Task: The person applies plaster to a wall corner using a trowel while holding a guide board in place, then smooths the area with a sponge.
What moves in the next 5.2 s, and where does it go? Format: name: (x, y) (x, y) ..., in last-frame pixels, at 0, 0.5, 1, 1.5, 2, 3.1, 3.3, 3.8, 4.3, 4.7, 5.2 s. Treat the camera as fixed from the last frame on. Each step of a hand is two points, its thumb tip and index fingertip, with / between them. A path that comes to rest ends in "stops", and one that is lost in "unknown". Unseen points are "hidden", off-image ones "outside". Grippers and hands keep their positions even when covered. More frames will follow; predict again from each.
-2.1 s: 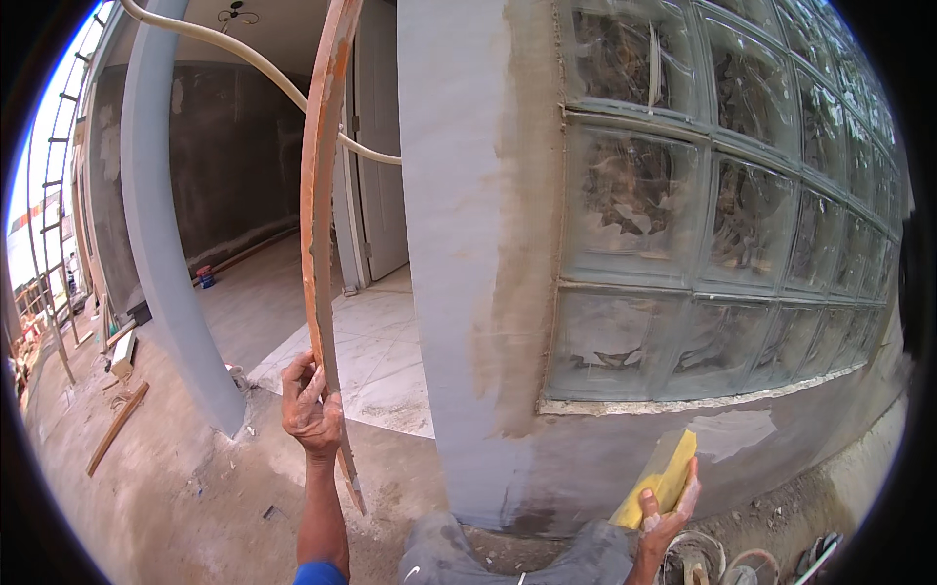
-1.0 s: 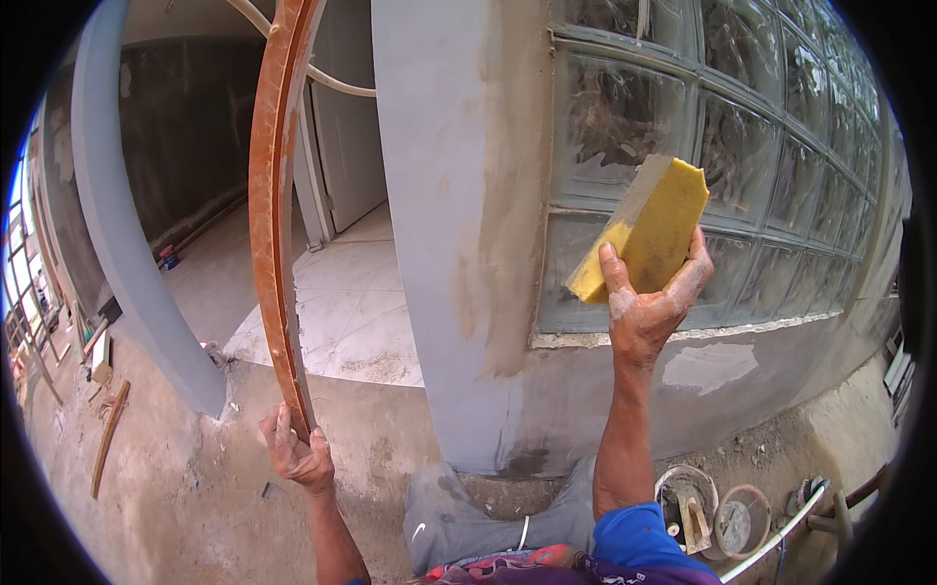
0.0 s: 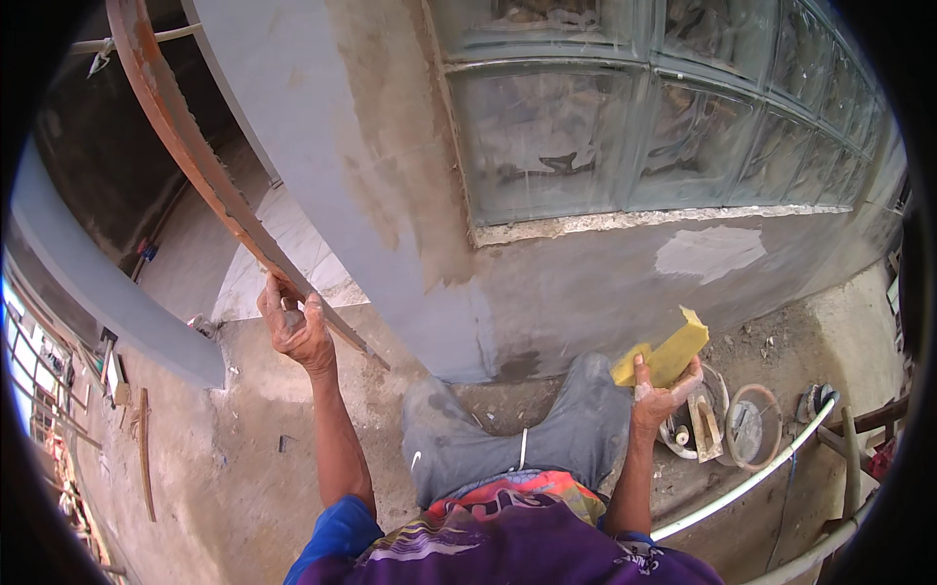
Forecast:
long orange guide board: (220, 197) (265, 254) (317, 254) (258, 239) (245, 209) (238, 103) (234, 110) (82, 126) hidden hidden hidden
yellow sponge: (663, 352) (683, 373) (717, 408) stops
wooden-handled black float trowel: (748, 430) (748, 430) (748, 430) (746, 440) hidden hidden hidden (852, 416) (840, 292) (449, 73) (412, 21)
left hand: (311, 296)/(274, 272) (298, 283)/(264, 265) (317, 253)/(290, 229) (303, 279)/(289, 260) (325, 282)/(312, 261) (343, 286)/(302, 248) (339, 287)/(295, 247) (234, 204)/(205, 149) (140, 4)/(158, 30) unknown
right hand: (639, 360)/(690, 351) (647, 389)/(690, 378) (708, 429)/(730, 411) (743, 452)/(746, 453) (726, 374)/(732, 373) (571, 334)/(583, 311) (616, 335)/(632, 312) (841, 411)/(849, 407) (833, 302)/(849, 315) (414, 105)/(494, 72) (374, 51)/(439, 23)

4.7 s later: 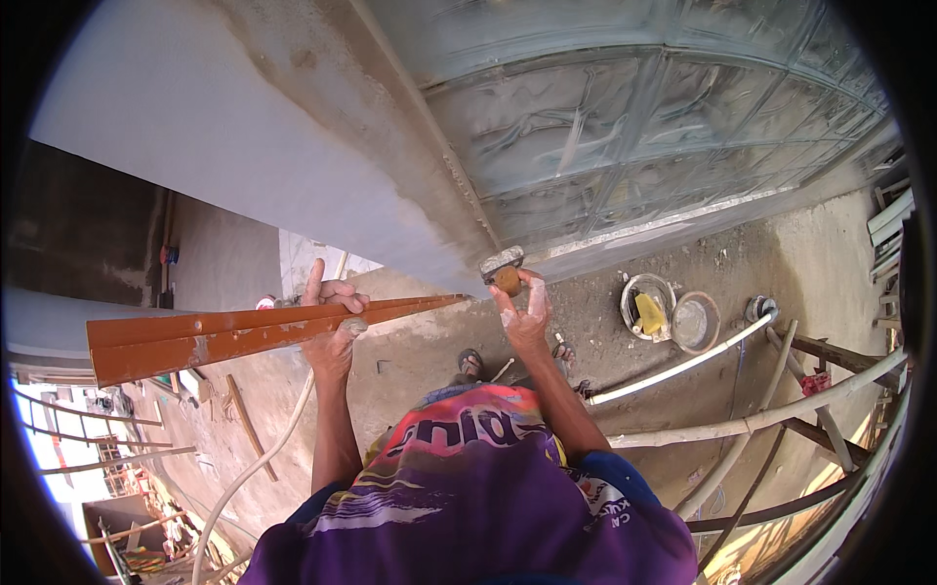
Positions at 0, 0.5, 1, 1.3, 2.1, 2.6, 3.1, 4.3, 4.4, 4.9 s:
wooden-handled black float trowel: (504, 269) (482, 241) (485, 242) (439, 269) (477, 208) (470, 195) (461, 189) (441, 254) (443, 264) (451, 270)
right hand: (497, 289)/(521, 275) (473, 264)/(497, 250) (470, 268)/(498, 253) (443, 289)/(459, 271) (463, 246)/(494, 227) (460, 237)/(492, 215) (451, 231)/(486, 206) (449, 271)/(468, 251) (449, 279)/(469, 258) (455, 290)/(476, 270)

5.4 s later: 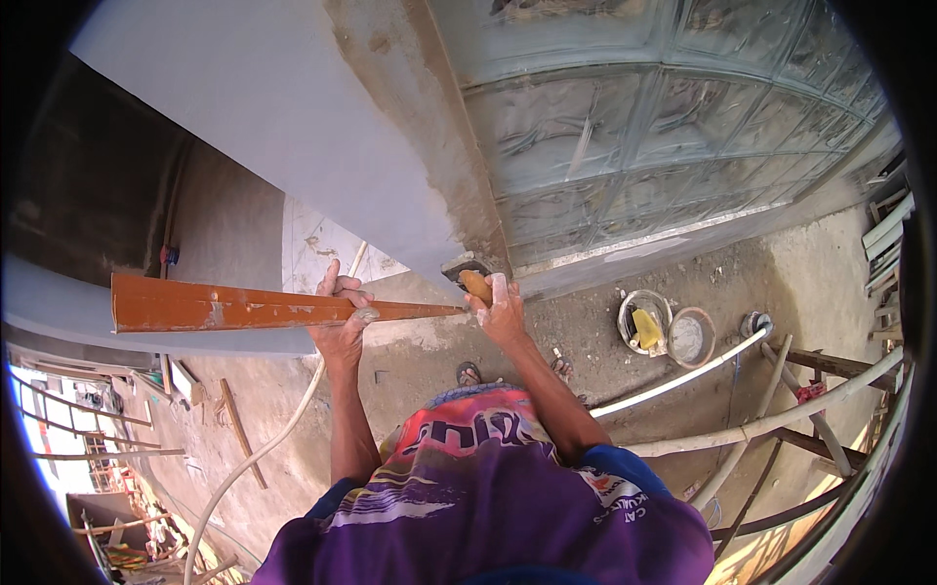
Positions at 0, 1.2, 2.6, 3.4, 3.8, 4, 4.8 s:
long orange guide board: (263, 309) (298, 247) (346, 258) (357, 264) (348, 261) (346, 262) (290, 233)
wooden-handled black float trowel: (468, 275) (503, 282) (485, 277) (499, 291) (486, 305) (524, 320) (526, 301)
left hand: (374, 307)/(336, 262) (382, 284)/(369, 249) (369, 277)/(347, 248) (362, 281)/(337, 252) (360, 280)/(335, 250) (373, 282)/(347, 254) (397, 275)/(373, 255)
right hand: (470, 294)/(488, 277) (498, 299)/(513, 286) (485, 296)/(498, 285) (492, 303)/(506, 295) (487, 318)/(498, 310) (525, 324)/(531, 317) (528, 289)/(526, 295)

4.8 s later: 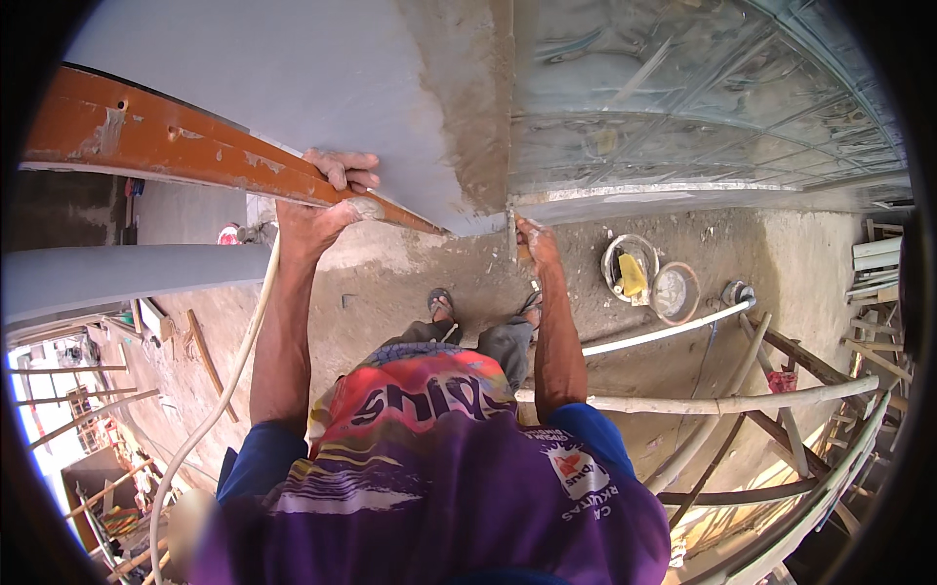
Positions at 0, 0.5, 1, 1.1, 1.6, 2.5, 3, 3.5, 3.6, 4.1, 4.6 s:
long orange guide board: (227, 156) (223, 154) (226, 147) (225, 146) (218, 141) (218, 137) (228, 130) (235, 120) (234, 122) (230, 127) (225, 153)
wooden-handled black float trowel: (514, 234) (516, 230) (520, 222) (520, 219) (527, 223) (551, 193) (540, 183) (575, 157) (600, 149) (546, 174) (559, 168)
right hand: (518, 220)/(515, 227) (520, 217)/(516, 223) (525, 210)/(520, 214) (527, 208)/(520, 211) (536, 211)/(528, 205) (573, 170)/(554, 144) (564, 156)/(540, 136) (614, 116)/(573, 80) (638, 110)/(595, 69) (575, 145)/(545, 122) (603, 136)/(563, 127)

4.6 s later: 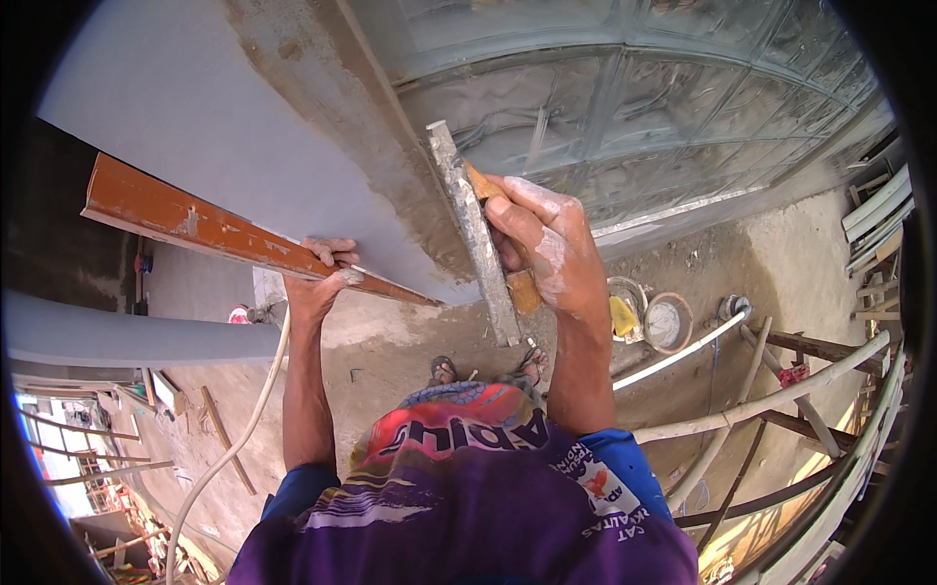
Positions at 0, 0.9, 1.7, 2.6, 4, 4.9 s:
long orange guide board: (242, 238) (245, 209) (242, 213) (241, 214) (242, 218) (252, 210)
wooden-handled black float trowel: (474, 231) (470, 239) (454, 220) (443, 211) (429, 254) (420, 241)
right hand: (496, 201)/(478, 199) (464, 258)/(492, 234) (436, 250)/(465, 231) (426, 243)/(458, 222) (424, 273)/(449, 253) (415, 263)/(440, 239)

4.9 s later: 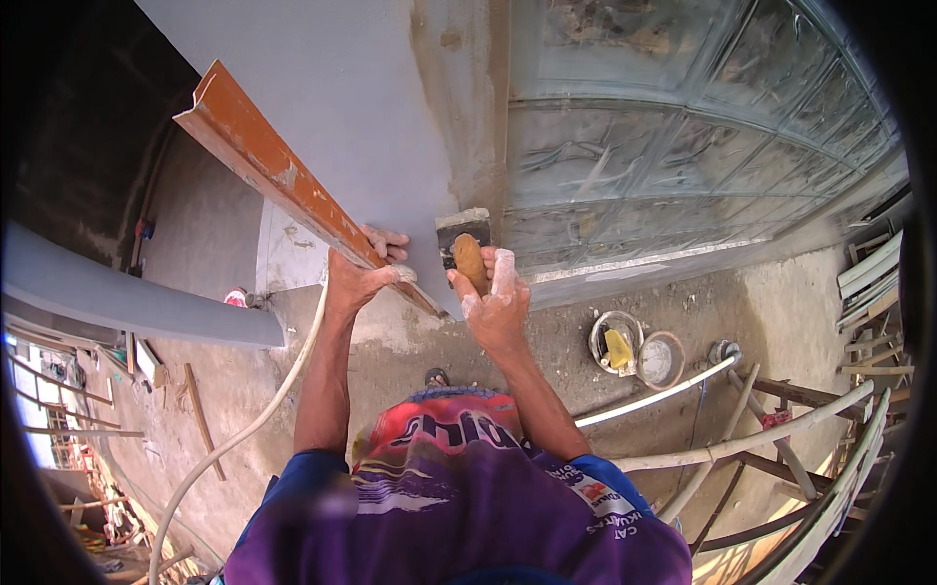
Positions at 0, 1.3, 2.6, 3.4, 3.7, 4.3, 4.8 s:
long orange guide board: (297, 190) (291, 197) (301, 190) (302, 194) (297, 197) (288, 195) (294, 239)
wooden-handled black float trowel: (466, 249) (483, 207) (517, 230) (514, 247) (516, 276) (523, 292) (617, 382)
left hand: (400, 270)/(381, 248) (400, 272)/(374, 251) (401, 271)/(378, 255) (400, 269)/(378, 253) (400, 270)/(375, 252) (402, 270)/(375, 251) (392, 268)/(359, 254)
right hand: (458, 268)/(485, 249) (463, 236)/(496, 216) (527, 242)/(523, 210) (524, 258)/(521, 229) (524, 278)/(523, 253) (532, 291)/(530, 274) (625, 382)/(625, 380)

